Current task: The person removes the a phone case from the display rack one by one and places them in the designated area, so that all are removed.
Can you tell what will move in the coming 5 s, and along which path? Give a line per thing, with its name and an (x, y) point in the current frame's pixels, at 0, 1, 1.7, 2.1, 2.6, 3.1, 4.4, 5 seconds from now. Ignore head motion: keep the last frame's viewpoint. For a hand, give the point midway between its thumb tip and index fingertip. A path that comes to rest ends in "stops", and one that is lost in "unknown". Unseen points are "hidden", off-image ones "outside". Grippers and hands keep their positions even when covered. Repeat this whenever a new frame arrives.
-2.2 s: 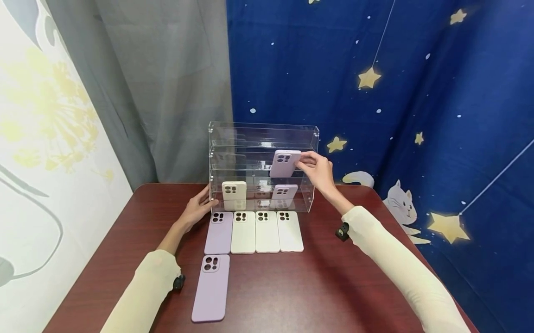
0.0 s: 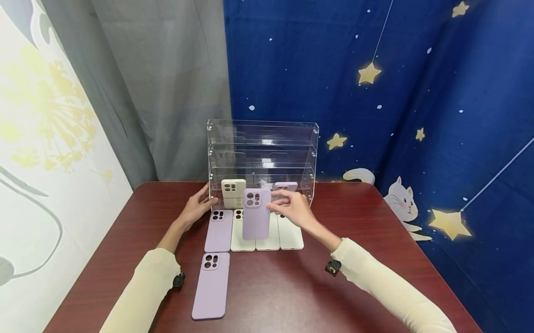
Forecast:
purple phone case: (256, 214) (248, 245) (244, 266) (243, 274) (243, 282) stops
right hand: (264, 201) (255, 226) (250, 243) (248, 252) (247, 258) (248, 261) (247, 229) (245, 209)

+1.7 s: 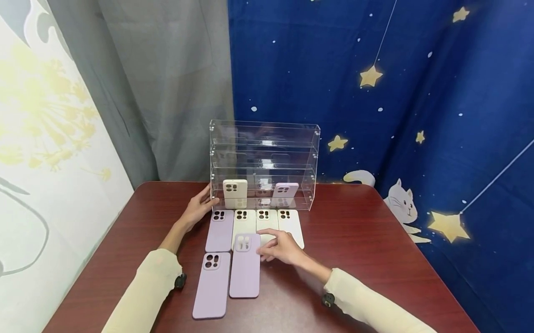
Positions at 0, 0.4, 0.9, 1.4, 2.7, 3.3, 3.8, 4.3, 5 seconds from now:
purple phone case: (245, 265) (244, 274) (244, 281) stops
right hand: (251, 243) (249, 252) (247, 258) (248, 260) (248, 229) (246, 209) (248, 196) (242, 189) (240, 189)

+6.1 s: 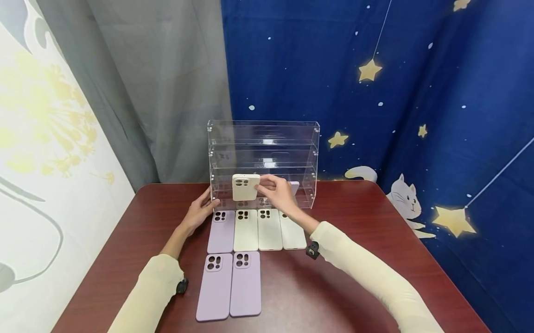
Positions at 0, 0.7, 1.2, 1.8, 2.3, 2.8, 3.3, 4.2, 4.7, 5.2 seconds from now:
cream white phone case: (245, 187) (255, 201) (261, 219) (266, 237) (272, 244) (275, 258) (276, 272) (274, 280) stops
right hand: (251, 184) (263, 194) (268, 203) (272, 219) (278, 225) (280, 238) (279, 251) (278, 262) (278, 259) (282, 235)

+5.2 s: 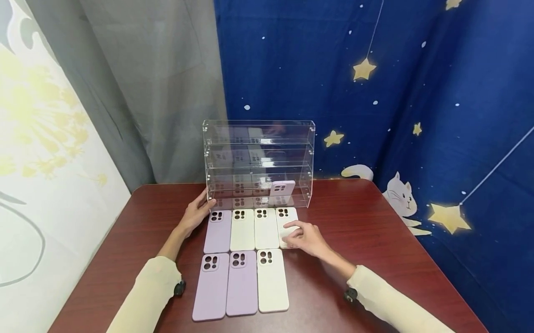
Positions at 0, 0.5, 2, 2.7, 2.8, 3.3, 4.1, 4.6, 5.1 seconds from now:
purple phone case: (281, 192) (281, 192) (281, 192) (283, 186) (283, 186) (284, 192) (294, 228) (297, 242) (299, 256)
right hand: (278, 234) (287, 208) (286, 188) (289, 183) (291, 182) (292, 182) (297, 208) (299, 221) (300, 235)

